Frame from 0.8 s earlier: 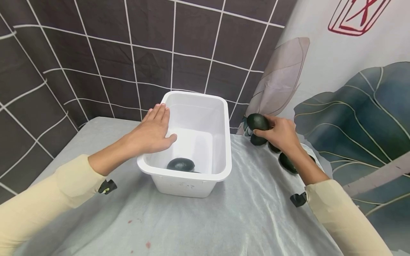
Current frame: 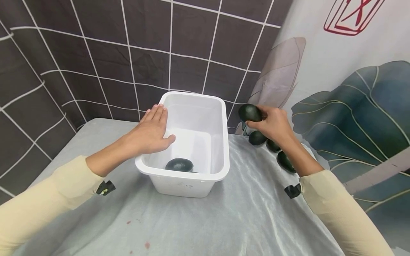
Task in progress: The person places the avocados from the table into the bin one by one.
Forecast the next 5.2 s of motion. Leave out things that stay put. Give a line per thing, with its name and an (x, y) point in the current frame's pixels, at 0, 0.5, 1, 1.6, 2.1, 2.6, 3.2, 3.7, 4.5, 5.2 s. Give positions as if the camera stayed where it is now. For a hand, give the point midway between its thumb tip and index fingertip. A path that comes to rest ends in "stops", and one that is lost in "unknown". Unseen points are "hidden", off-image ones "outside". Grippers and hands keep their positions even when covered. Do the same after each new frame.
dark green avocado: (250, 114) (244, 108) (238, 104) (232, 101) (228, 99) (221, 99) (211, 104) (188, 144) stops
right hand: (253, 116) (249, 109) (243, 104) (237, 101) (233, 100) (224, 99) (217, 104) (219, 104) (226, 106) (233, 109)

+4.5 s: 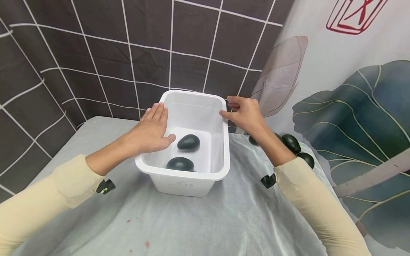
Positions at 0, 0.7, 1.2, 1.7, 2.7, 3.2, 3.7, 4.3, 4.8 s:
right hand: (227, 105) (234, 108) (240, 113) (244, 118) (249, 127) (251, 130) (255, 134) (260, 135) (262, 139)

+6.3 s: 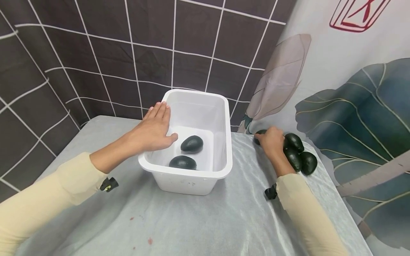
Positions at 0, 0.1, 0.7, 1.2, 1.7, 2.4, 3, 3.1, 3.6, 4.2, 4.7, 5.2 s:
dark green avocado: (261, 137) (261, 137) (262, 137) (262, 137) (263, 138) (261, 135) (262, 130) (262, 128) (266, 121) (263, 117) (260, 112) (255, 107)
right hand: (262, 139) (262, 139) (264, 141) (266, 138) (267, 138) (265, 135) (267, 131) (268, 129) (271, 122) (269, 118) (265, 112) (259, 108)

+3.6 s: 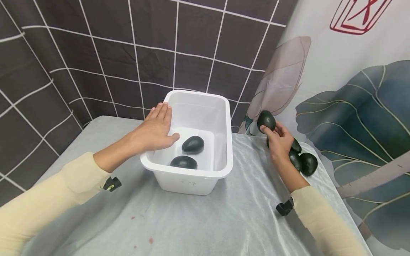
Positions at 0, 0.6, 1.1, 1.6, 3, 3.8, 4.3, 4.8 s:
dark green avocado: (267, 122) (264, 118) (260, 112) (255, 108) (236, 98) (225, 95) (216, 101) (204, 137)
right hand: (271, 123) (270, 118) (266, 113) (259, 109) (242, 99) (230, 96) (223, 98) (226, 99)

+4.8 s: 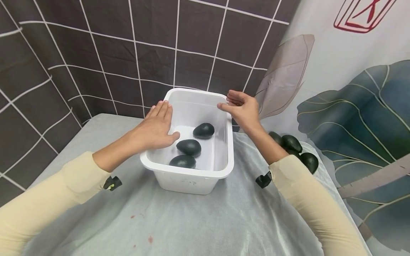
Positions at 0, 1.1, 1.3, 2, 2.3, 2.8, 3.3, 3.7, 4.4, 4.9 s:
right hand: (227, 98) (240, 103) (242, 105) (248, 113) (251, 117) (260, 119) (275, 122) (281, 128) (276, 132) (278, 135)

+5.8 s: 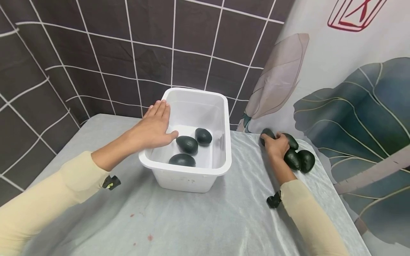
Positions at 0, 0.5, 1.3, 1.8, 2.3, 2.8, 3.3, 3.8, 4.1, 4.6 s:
dark green avocado: (268, 137) (266, 137) (264, 134) (261, 132) (259, 128) (255, 122) (251, 116) (249, 109) (248, 104) (244, 97)
right hand: (273, 134) (271, 135) (268, 133) (266, 130) (262, 126) (259, 121) (254, 115) (251, 108) (250, 103) (246, 97)

